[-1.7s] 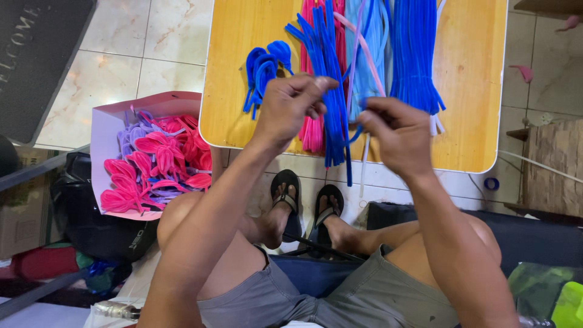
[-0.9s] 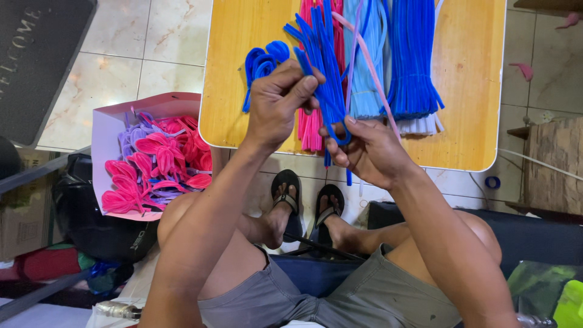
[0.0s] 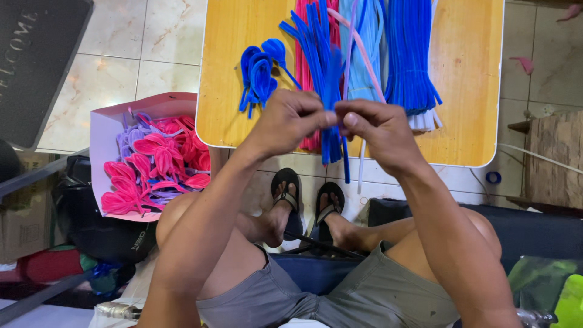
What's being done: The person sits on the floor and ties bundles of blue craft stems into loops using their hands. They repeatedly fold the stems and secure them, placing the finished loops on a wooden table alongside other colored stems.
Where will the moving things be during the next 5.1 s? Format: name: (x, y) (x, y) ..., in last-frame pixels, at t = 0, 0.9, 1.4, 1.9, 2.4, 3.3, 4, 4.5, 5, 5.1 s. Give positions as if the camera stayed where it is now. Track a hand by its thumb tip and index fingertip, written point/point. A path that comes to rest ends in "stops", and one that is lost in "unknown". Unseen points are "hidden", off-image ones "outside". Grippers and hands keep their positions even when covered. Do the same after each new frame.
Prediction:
blue craft stem: (332, 102) (328, 118) (326, 121) (293, 102) hidden hidden hidden hidden (278, 103) (278, 103)
blue craft stem: hidden hidden hidden hidden (345, 108) (345, 117) (340, 115) (315, 94) (340, 108) (352, 126)
left hand: (337, 118)/(315, 135) (324, 91)/(326, 93) (319, 85)/(325, 91) (303, 97)/(291, 99) (313, 77)/(317, 69) (295, 58)/(302, 60) (343, 107)/(345, 102) (303, 69)/(310, 72) (344, 120)/(337, 130) (348, 145)/(342, 148)
right hand: (346, 115)/(339, 106) (335, 116)/(335, 119) (338, 114)/(334, 118) (329, 128)/(334, 122) (346, 118)/(345, 103) (379, 101)/(386, 102) (337, 118)/(338, 116) (333, 123)/(331, 132) (351, 108)/(343, 107) (356, 106)/(353, 101)

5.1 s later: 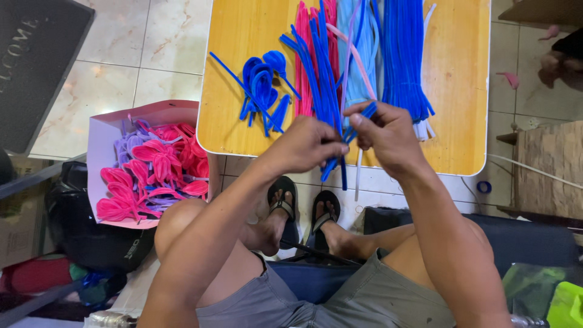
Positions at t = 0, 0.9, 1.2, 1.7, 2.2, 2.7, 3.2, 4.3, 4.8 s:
blue craft stem: (349, 135) (330, 123) (280, 98) hidden hidden hidden hidden hidden hidden
blue craft stem: (261, 108) (261, 108) (264, 113) (312, 93) (296, 84) (300, 106) (325, 132) (315, 103) (314, 102)
left hand: (345, 153)/(340, 156) (328, 102)/(335, 100) (270, 60)/(278, 76) (279, 77)/(278, 96) (284, 58)/(302, 58) (278, 62)/(285, 60) (304, 77)/(312, 82) (307, 84)/(313, 89) (308, 84)/(313, 95)
right hand: (353, 116)/(349, 111) (337, 129)/(337, 129) (296, 156)/(296, 145) (346, 119)/(343, 110) (337, 142)/(324, 137) (331, 138)/(323, 114) (345, 126)/(338, 116) (341, 123)/(327, 136) (333, 128)/(329, 133)

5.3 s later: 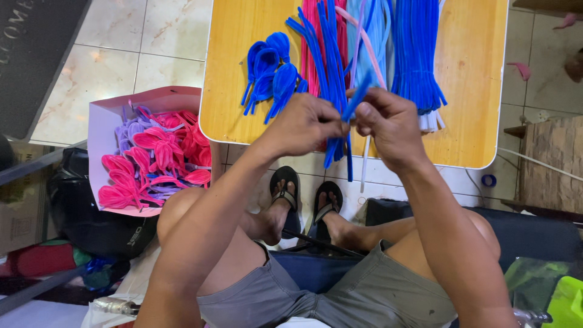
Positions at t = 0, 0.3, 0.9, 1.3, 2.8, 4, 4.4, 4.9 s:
blue craft stem: (349, 111) (355, 105) (333, 109) (337, 112) hidden hidden hidden hidden
blue craft stem: hidden hidden hidden hidden (302, 111) (336, 105) (319, 86) (334, 96)
left hand: (349, 130)/(329, 141) (343, 116)/(341, 123) (332, 82)/(334, 79) (334, 87)/(342, 92) (275, 43)/(287, 38) (327, 79)/(332, 82) (312, 65)/(319, 67) (343, 93)/(332, 113)
right hand: (358, 103)/(352, 96) (377, 98)/(374, 97) (341, 116)/(339, 119) (341, 122)/(344, 122) (346, 173)/(335, 176) (363, 101)/(334, 123) (343, 119)/(344, 126) (347, 110)/(338, 107)

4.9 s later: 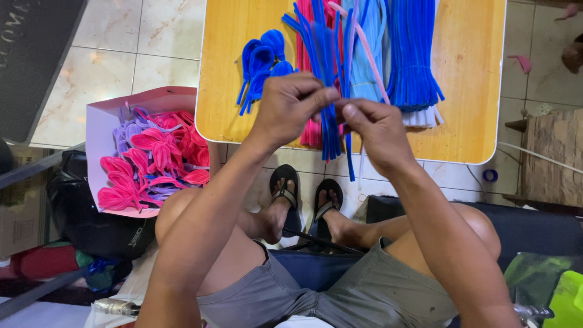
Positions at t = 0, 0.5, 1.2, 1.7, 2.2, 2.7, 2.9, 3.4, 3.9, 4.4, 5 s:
blue craft stem: (331, 94) (350, 93) (333, 109) (292, 81) hidden hidden hidden hidden hidden hidden hidden
blue craft stem: (343, 91) (343, 91) (343, 91) (345, 96) (351, 105) (391, 82) (352, 86) (357, 104) (327, 99) (318, 85) (334, 95)
left hand: (339, 90)/(328, 111) (334, 95)/(338, 100) (328, 75)/(331, 75) (306, 72)/(285, 88) (326, 81)/(326, 71) (335, 93)/(331, 68) (335, 70)/(343, 55) (305, 53)/(314, 55) (333, 82)/(326, 96) (315, 63)/(319, 74) (342, 104)/(322, 119)
right hand: (344, 107)/(335, 104) (369, 97)/(370, 96) (344, 109)/(341, 114) (340, 116)/(349, 122) (353, 105)/(351, 114) (393, 82)/(392, 84) (360, 104)/(361, 99) (375, 103)/(366, 100) (340, 119)/(333, 106) (343, 108)/(331, 114) (352, 101)/(342, 93)

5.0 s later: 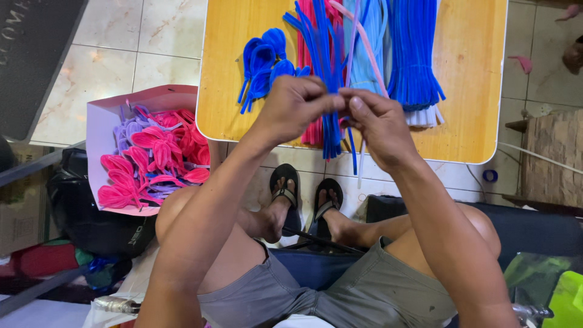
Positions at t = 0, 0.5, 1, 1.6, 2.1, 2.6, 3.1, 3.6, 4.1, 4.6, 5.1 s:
blue craft stem: (335, 94) (348, 94) (336, 103) (335, 110) (296, 81) hidden hidden hidden hidden hidden hidden
blue craft stem: (352, 141) (352, 141) (352, 141) (348, 116) (346, 99) (335, 105) (345, 70) (338, 96) (335, 99) (320, 85) (345, 98)
left hand: (343, 103)/(323, 117) (338, 95)/(339, 100) (336, 83)/(336, 80) (340, 92)/(344, 85) (297, 60)/(285, 77) (309, 52)/(316, 46) (282, 39)/(294, 27) (342, 88)/(341, 74) (336, 82)/(337, 83) (313, 59)/(312, 72) (347, 117)/(339, 125)
right hand: (353, 100)/(343, 92) (362, 102)/(364, 96) (344, 107)/(338, 107) (338, 121)/(333, 130) (341, 119)/(352, 127) (333, 123)/(337, 130) (386, 99)/(384, 84) (353, 97)/(348, 106) (345, 105)/(336, 103) (338, 114)/(327, 116) (348, 105)/(340, 98)

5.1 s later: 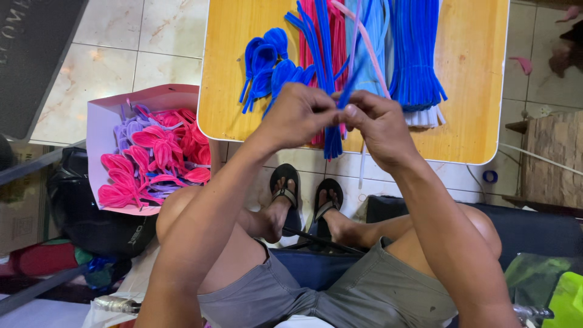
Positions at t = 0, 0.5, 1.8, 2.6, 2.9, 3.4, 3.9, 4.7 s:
blue craft stem: (345, 98) (340, 87) (290, 68) hidden hidden hidden hidden hidden
blue craft stem: hidden hidden (330, 92) (373, 83) (375, 83) (330, 100) (336, 105) (320, 82)
left hand: (348, 118)/(340, 126) (330, 81)/(333, 89) (313, 68)/(290, 53) (320, 76)/(314, 74) (334, 79)/(334, 77) (259, 23)/(276, 29) (342, 92)/(344, 81) (315, 60)/(316, 63)
right hand: (348, 106)/(341, 98) (352, 103)/(352, 99) (330, 113)/(335, 120) (365, 92)/(375, 81) (373, 117)/(366, 100) (364, 112)/(359, 107) (335, 109)/(335, 112) (341, 106)/(334, 117)

